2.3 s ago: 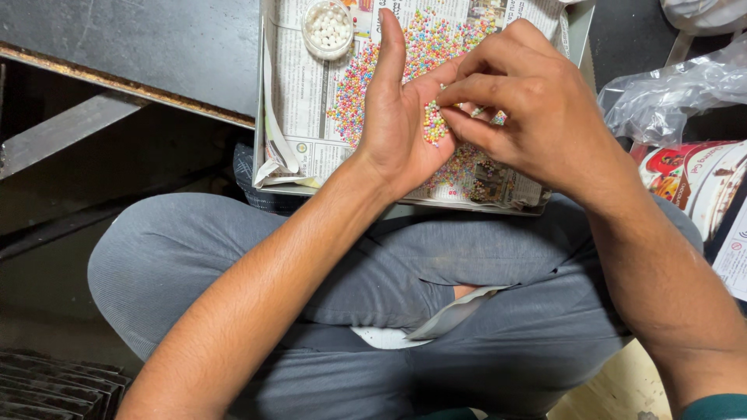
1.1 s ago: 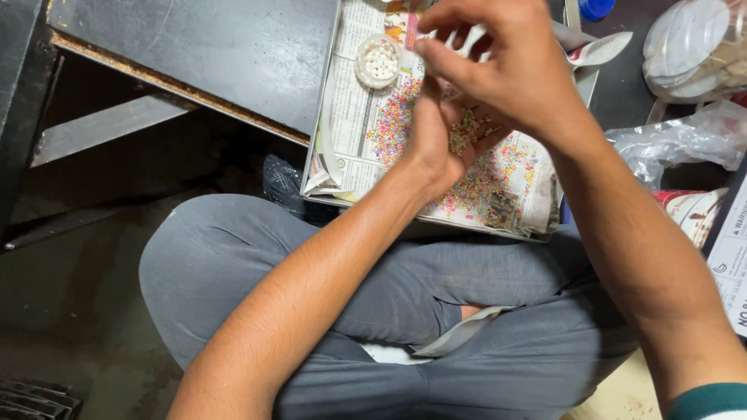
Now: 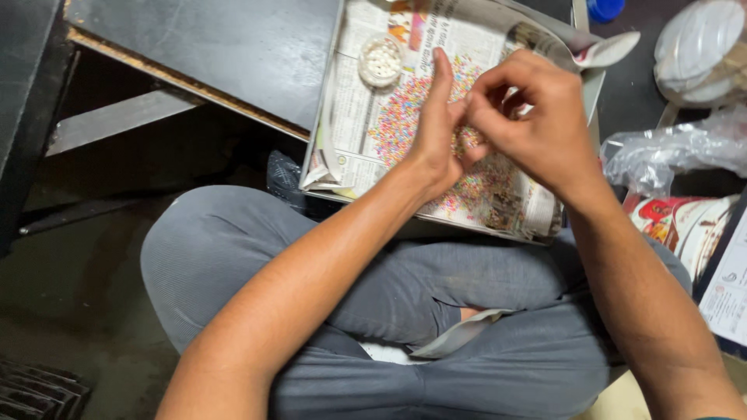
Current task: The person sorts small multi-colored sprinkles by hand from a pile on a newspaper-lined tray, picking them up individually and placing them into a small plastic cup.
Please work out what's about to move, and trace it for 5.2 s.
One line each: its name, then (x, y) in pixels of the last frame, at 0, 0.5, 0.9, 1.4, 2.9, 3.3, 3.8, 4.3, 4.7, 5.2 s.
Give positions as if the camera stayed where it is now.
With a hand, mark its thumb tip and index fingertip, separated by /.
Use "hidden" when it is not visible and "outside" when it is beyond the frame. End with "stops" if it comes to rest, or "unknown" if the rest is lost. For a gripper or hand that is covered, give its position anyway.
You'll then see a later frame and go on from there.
handful of multi-colored sprinkles: (469, 135) (471, 130) (467, 138) (465, 140) (457, 150) (457, 149) (455, 151) (463, 135) stops
left hand: (430, 54)/(498, 103) (437, 60)/(505, 89) (435, 57)/(522, 104) (434, 58)/(517, 109) (450, 70)/(500, 95) (449, 63)/(512, 112) (442, 65)/(508, 116) (428, 50)/(511, 88) (431, 52)/(508, 92) (440, 52)/(510, 97)
right hand: (473, 100)/(479, 98) (452, 56)/(442, 32) (509, 112)/(508, 100) (492, 132)/(490, 118) (473, 129)/(480, 121) (473, 126)/(477, 116) (470, 127)/(480, 119) (544, 101)/(545, 104) (555, 91)/(547, 108) (487, 69)/(490, 70)

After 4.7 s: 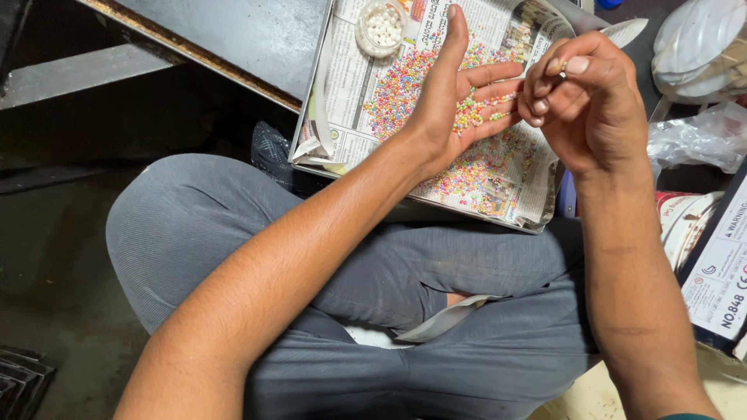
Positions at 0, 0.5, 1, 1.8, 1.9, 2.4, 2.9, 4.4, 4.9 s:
left hand: (445, 17)/(521, 69) (453, 19)/(522, 75) (461, 25)/(521, 79) (451, 21)/(515, 80) (454, 21)/(518, 82) (455, 25)/(512, 80) (455, 32)/(511, 79) (462, 48)/(496, 96) (465, 39)/(502, 87)
right hand: (576, 69)/(564, 88) (508, 38)/(510, 40) outside (531, 103)/(534, 90) (516, 113)/(520, 98) (512, 102)/(517, 99) (527, 111)/(522, 95) (440, 20)/(442, 17) outside

